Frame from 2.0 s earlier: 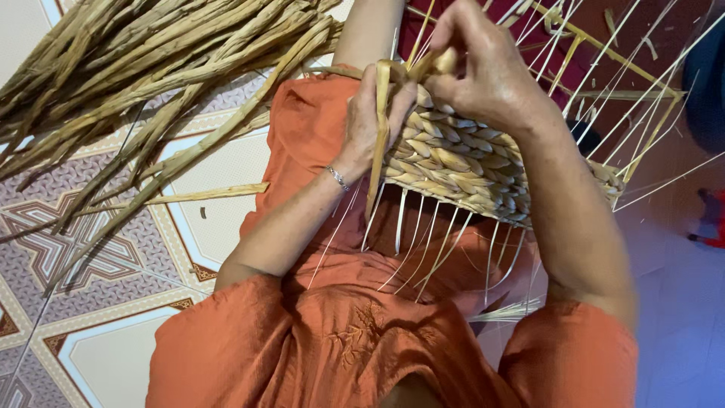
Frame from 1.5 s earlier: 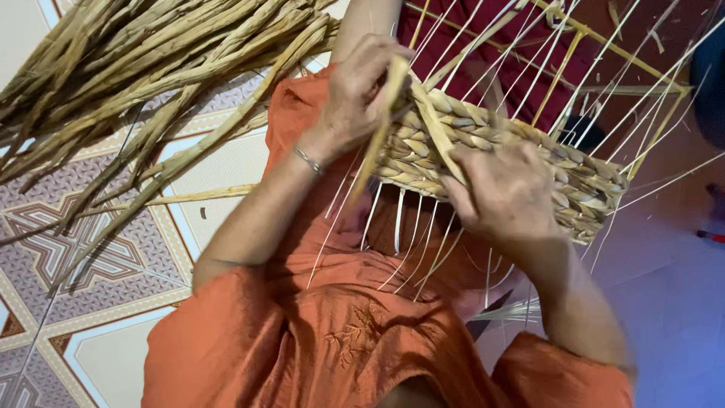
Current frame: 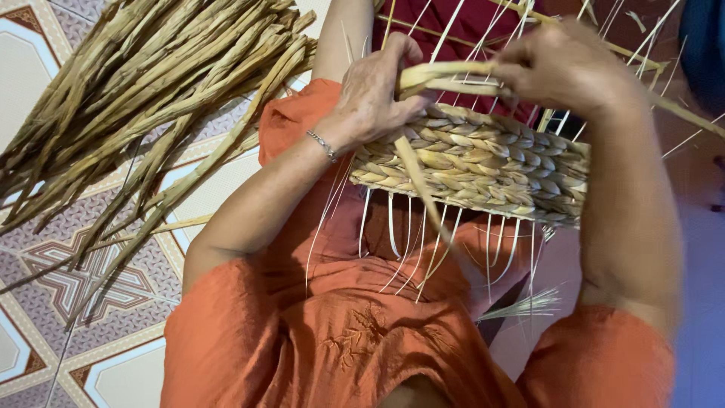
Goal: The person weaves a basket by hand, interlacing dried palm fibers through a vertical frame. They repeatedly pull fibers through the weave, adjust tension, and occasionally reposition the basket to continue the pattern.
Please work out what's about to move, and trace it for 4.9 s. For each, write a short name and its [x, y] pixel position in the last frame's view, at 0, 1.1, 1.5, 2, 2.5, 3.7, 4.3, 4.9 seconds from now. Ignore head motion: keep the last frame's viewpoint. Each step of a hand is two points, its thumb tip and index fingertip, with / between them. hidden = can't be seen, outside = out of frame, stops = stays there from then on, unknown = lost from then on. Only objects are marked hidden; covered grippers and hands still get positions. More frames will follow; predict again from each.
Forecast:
woven basket on wire frame: [487, 136] [491, 130] [498, 135] [504, 137] [496, 137] stops
dried palm fiber strand: [481, 70] [552, 111] [500, 120] [524, 100] [510, 86] [449, 113] [471, 159] [449, 131]
dried palm fiber strand: [421, 187] [420, 180] [426, 171] [437, 180] [422, 176] [593, 76] [461, 90] [551, 106]
left hand: [419, 101]/[413, 58] [394, 93]/[390, 76] [419, 58]/[405, 46] [423, 97]/[427, 84] [421, 63]/[416, 52] [417, 95]/[415, 85] [436, 109]/[417, 87] [407, 97]/[404, 98]
right hand: [497, 76]/[501, 73] [415, 73]/[439, 82] [430, 99]/[434, 122] [507, 73]/[481, 81] [467, 122]/[461, 112] [458, 68]/[488, 74] [476, 86]/[469, 100] [434, 86]/[460, 89]

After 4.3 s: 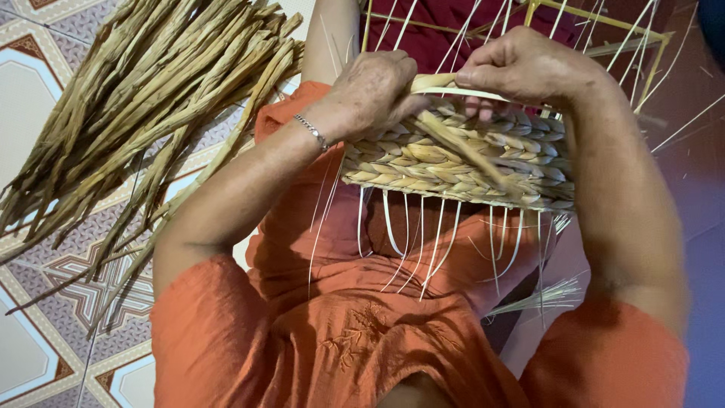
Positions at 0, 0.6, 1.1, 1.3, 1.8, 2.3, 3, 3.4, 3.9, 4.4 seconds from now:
dried palm fiber strand: [464, 150] [439, 124] [448, 134] [463, 125] [586, 91] [478, 95] [552, 114] [549, 169] [482, 105] [490, 91]
dried palm fiber strand: [447, 80] [545, 86] [517, 108] [454, 94] [447, 103] [503, 138] [479, 147] [492, 151] [507, 157] [522, 162]
left hand: [424, 102]/[403, 82] [392, 93]/[389, 94] [408, 60]/[409, 15] [419, 73]/[416, 58] [412, 107]/[432, 88] [440, 88]/[443, 73] [417, 98]/[416, 86] [432, 69]/[432, 32] [433, 81]/[438, 82] [464, 112]/[436, 100]
right hand: [461, 74]/[457, 90] [421, 79]/[449, 78] [499, 76]/[477, 98] [466, 113]/[470, 112] [485, 56]/[489, 62] [492, 90]/[486, 107] [443, 86]/[468, 86] [484, 91]/[473, 108] [497, 113]/[498, 103] [513, 87]/[505, 98]

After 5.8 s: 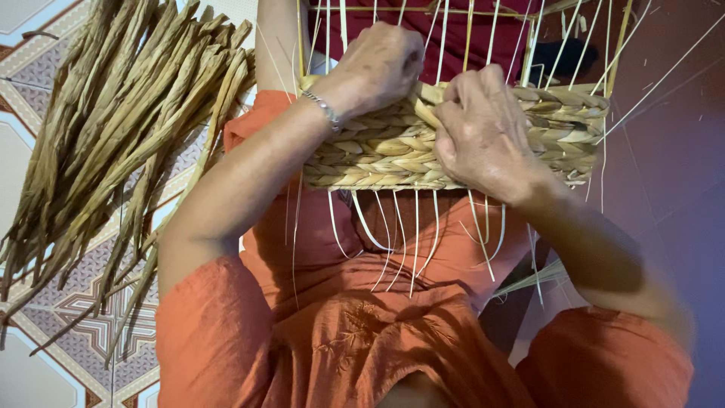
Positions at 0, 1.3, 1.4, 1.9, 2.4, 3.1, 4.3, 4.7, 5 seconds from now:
woven basket on wire frame: [455, 116] [452, 118] [453, 118] [455, 120] [450, 120] [449, 119] [444, 118] stops
dried palm fiber strand: [428, 113] [486, 118] [476, 134] [478, 149] [482, 92] [485, 118] [477, 69] [443, 38] [485, 120]
left hand: [407, 70]/[408, 71] [422, 69]/[415, 62] [411, 92]/[407, 77] [415, 66]/[414, 29] [419, 79]/[431, 74] [446, 64]/[440, 54] [443, 81]/[444, 77] [428, 57]/[421, 36] [435, 78]/[441, 68]
right hand: [448, 124]/[441, 108] [453, 77]/[453, 75] [441, 77]/[459, 77] [472, 90]/[473, 106] [481, 95]/[496, 90] [470, 78]/[484, 81] [495, 44]/[514, 32] [464, 53]/[455, 50] [456, 52]/[457, 35]

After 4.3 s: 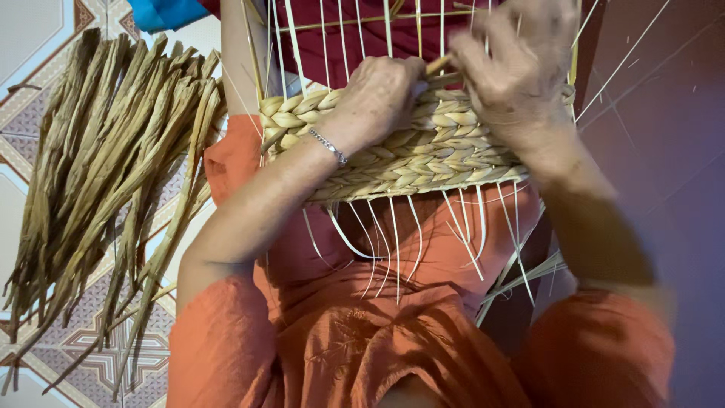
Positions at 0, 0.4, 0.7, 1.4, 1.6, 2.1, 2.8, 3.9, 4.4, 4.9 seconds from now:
woven basket on wire frame: [419, 119] [420, 120] [419, 120] [412, 115] [414, 118] [417, 121] [393, 127] [392, 139] [400, 135] [374, 141]
dried palm fiber strand: [442, 68] [409, 41] [462, 116] [447, 51] [428, 82] [461, 115] [452, 111] hidden hidden hidden
left hand: [414, 83]/[414, 79] [397, 61]/[388, 42] [407, 80]/[413, 69] [253, 79]/[239, 70] [248, 78]/[245, 85] [251, 78]/[247, 80] [247, 137]/[255, 131] [191, 153]/[193, 143] [167, 157]/[157, 153] [257, 192]/[246, 189]
right hand: [451, 43]/[467, 30] [431, 53]/[423, 51] [423, 53]/[424, 36] [420, 63]/[431, 68] [425, 73]/[437, 90] [463, 87]/[468, 93] [517, 138]/[530, 119] [504, 185]/[523, 176] [516, 199]/[526, 177] [487, 191]/[480, 165]

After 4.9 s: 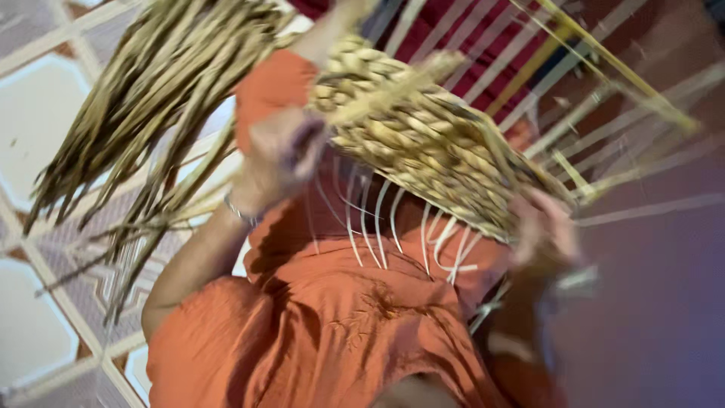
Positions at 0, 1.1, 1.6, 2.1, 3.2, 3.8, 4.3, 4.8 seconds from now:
woven basket on wire frame: [453, 130] [501, 154] [495, 149] [497, 151] [501, 153] [491, 149] stops
dried palm fiber strand: [385, 93] [509, 211] [545, 211] [560, 190] [540, 223] [554, 208] [609, 197] [580, 189]
left hand: [327, 131]/[320, 124] [499, 162]/[517, 150] [514, 148]/[532, 141] [521, 146]/[588, 103] [541, 148]/[553, 146] [551, 150]/[561, 149] [559, 177]/[561, 157] [546, 147]/[561, 142]
right hand: [545, 220]/[546, 194] [578, 185]/[581, 186] [554, 159]/[553, 159] [622, 169]/[624, 159] [554, 177]/[563, 192] [556, 222]/[562, 219] [620, 196]/[613, 197] [566, 174]/[589, 183]

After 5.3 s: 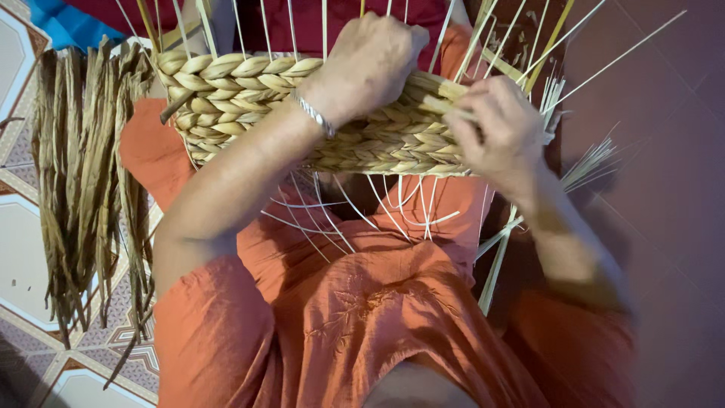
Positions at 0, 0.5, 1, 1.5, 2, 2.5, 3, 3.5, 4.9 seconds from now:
woven basket on wire frame: [340, 108] [335, 109] [334, 109] [335, 111] [340, 104] [341, 97] [336, 99] [322, 103] [335, 106]
dried palm fiber strand: [444, 88] [438, 98] [482, 130] [442, 114] [467, 120] [465, 110] [445, 101] [430, 99] [450, 113]
dried palm fiber strand: hidden hidden hidden hidden hidden hidden hidden [401, 180] [509, 99]
left hand: [406, 53]/[417, 38] [404, 108]/[437, 75] [423, 94]/[428, 65] [420, 67]/[411, 52] [109, 43]/[119, 39] [127, 162]/[120, 155] [179, 185]/[177, 178] [351, 161]/[352, 149] [401, 100]/[398, 92]
right hand: [448, 109]/[456, 104] [467, 60]/[476, 62] [457, 88]/[459, 90] [450, 89]/[456, 77] [532, 89]/[529, 97] [521, 107]/[525, 110] [475, 131]/[477, 123] [482, 128]/[456, 129] [475, 82]/[480, 78]

